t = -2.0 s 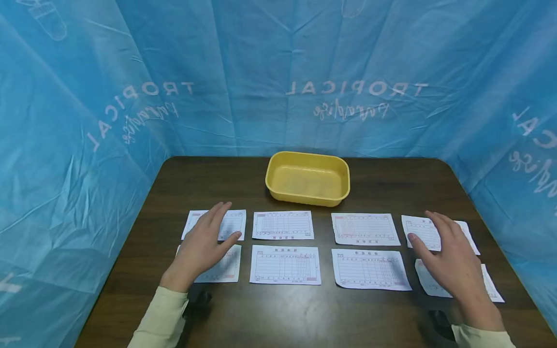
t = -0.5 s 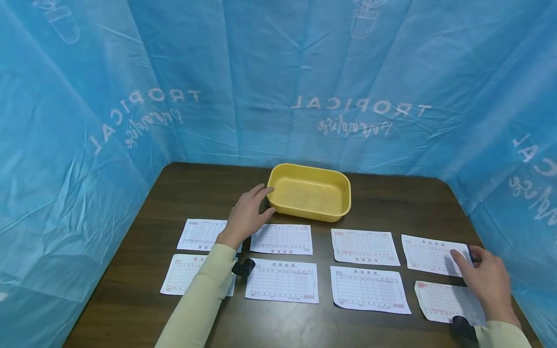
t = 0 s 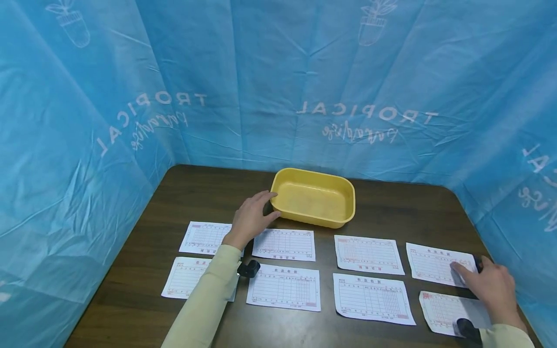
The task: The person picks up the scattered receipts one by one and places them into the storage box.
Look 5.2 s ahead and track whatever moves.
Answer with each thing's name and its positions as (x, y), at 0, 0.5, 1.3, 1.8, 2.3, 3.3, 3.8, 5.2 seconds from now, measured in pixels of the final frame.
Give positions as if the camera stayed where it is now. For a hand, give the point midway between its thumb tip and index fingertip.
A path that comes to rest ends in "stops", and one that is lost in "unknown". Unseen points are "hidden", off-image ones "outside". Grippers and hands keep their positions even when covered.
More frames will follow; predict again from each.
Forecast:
white paper receipt: (441, 265) (443, 267) (448, 265) (451, 254) (450, 245) (409, 224) (396, 215) (362, 197)
right hand: (474, 264) (469, 262) (491, 262) (496, 252) (494, 248) (448, 225) (436, 215) (401, 193)

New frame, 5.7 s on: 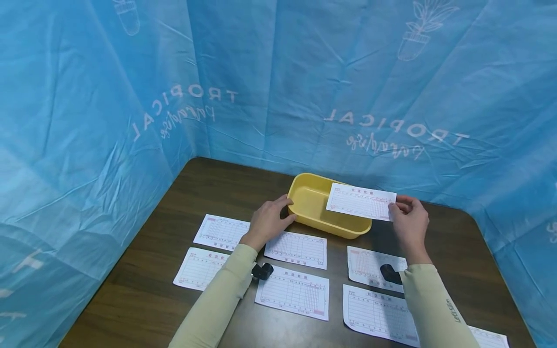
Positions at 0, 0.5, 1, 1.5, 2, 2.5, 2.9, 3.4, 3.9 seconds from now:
white paper receipt: (361, 202) (347, 197) (333, 197) (322, 202) (320, 208) stops
right hand: (398, 199) (381, 195) (366, 194) (349, 195) (350, 196) (356, 199) (372, 209) (390, 219) (409, 239)

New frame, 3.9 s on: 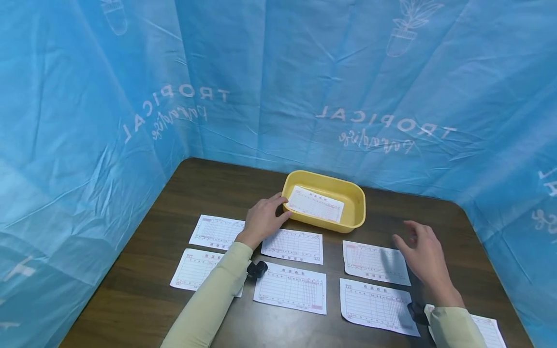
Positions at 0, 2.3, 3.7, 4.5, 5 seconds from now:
white paper receipt: (477, 330) hidden hidden hidden (448, 273)

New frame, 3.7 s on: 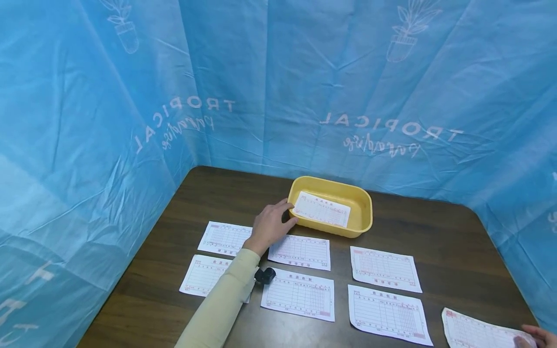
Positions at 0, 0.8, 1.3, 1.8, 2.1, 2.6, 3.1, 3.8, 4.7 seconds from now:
white paper receipt: hidden hidden (453, 278) (434, 254) (411, 239) (395, 229) (381, 225) (370, 219) (352, 212)

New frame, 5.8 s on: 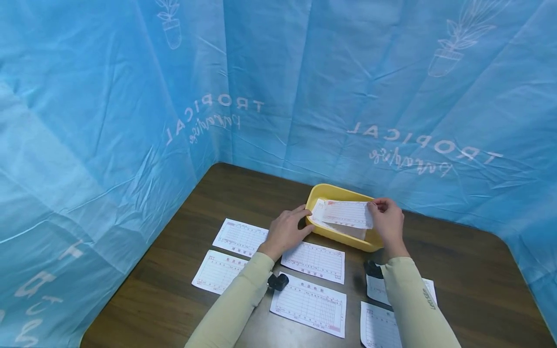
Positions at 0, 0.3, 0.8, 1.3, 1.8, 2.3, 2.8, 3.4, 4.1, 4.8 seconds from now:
white paper receipt: (383, 290) (383, 290) (383, 290) (383, 290) (383, 290) (383, 290) (383, 290) (383, 290) (383, 290) (417, 293)
right hand: (374, 203) (368, 202) (366, 199) (368, 209) (381, 221) (391, 229) (403, 246) (424, 269) (432, 285) (430, 289)

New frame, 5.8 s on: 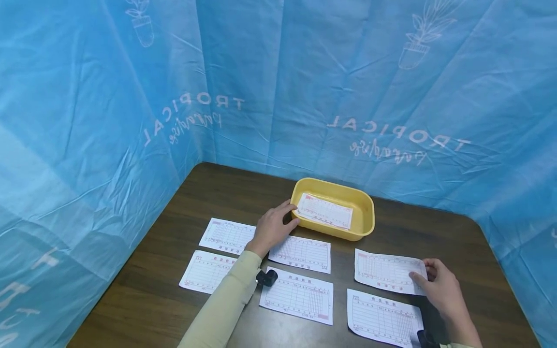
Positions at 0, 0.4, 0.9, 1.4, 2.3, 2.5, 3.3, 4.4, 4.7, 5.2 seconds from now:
white paper receipt: (391, 272) (398, 264) (401, 258) (405, 260) (405, 244) (404, 243) (388, 232) (359, 214) (352, 213) (340, 210)
right hand: (419, 269) (427, 265) (430, 259) (437, 260) (435, 245) (434, 243) (418, 232) (387, 213) (380, 210) (368, 206)

